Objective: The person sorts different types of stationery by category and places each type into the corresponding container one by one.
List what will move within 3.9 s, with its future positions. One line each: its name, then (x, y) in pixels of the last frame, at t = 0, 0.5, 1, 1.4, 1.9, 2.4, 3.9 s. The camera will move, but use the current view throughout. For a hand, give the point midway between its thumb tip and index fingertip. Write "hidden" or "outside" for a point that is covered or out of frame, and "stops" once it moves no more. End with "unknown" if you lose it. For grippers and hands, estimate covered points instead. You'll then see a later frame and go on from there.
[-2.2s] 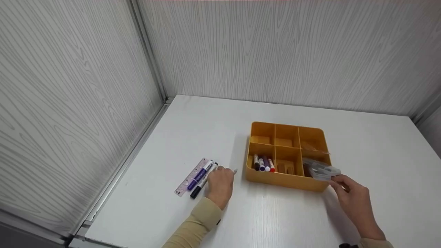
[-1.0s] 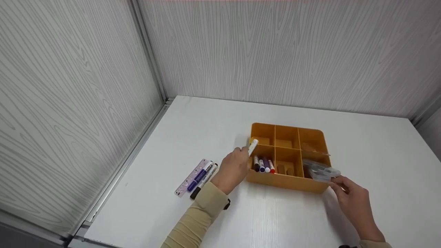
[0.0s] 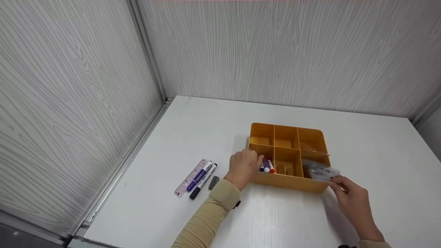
left hand: (257, 158) (245, 150) (221, 172) (218, 177) (215, 177) (220, 172) (282, 166)

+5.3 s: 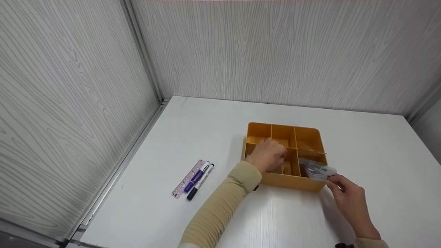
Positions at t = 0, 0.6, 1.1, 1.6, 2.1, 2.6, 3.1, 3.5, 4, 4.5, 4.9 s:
white marker with black cap and end: (201, 182) hidden hidden (209, 171) (211, 174) (215, 171) (235, 157) (255, 156) (265, 156) (266, 162) (268, 166)
left hand: (278, 155) (244, 143) (213, 160) (199, 176) (201, 177) (210, 173) (232, 157) (253, 155) (261, 157) (262, 157) (263, 153)

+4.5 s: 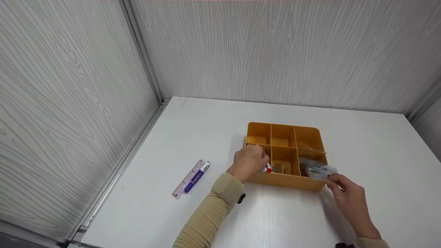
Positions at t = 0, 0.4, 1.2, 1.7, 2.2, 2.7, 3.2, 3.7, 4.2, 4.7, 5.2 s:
purple marker: (197, 178) (197, 178) (201, 172) (204, 168) (202, 173) (203, 174) (225, 160) (245, 157) (256, 160) stops
left hand: (262, 157) (263, 153) (218, 154) (197, 169) (191, 173) (196, 174) (219, 163) (237, 156) (250, 158) (253, 159) (239, 157)

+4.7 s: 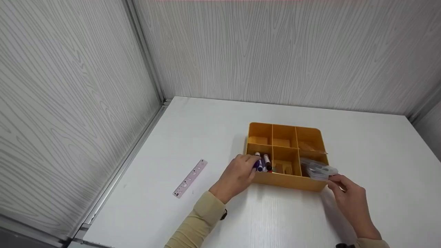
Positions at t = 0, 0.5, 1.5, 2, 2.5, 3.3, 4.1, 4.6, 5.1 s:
pink patterned ruler: (190, 178) (190, 178) (193, 174) (193, 173) (191, 167) (224, 145) (288, 146) (304, 145) (310, 148)
left hand: (254, 159) (240, 157) (183, 178) (183, 180) (184, 174) (216, 153) (271, 150) (291, 148) (304, 151)

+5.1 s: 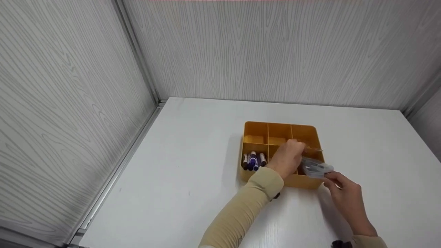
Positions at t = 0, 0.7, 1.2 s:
left hand: (299, 150) (275, 143) (237, 153)

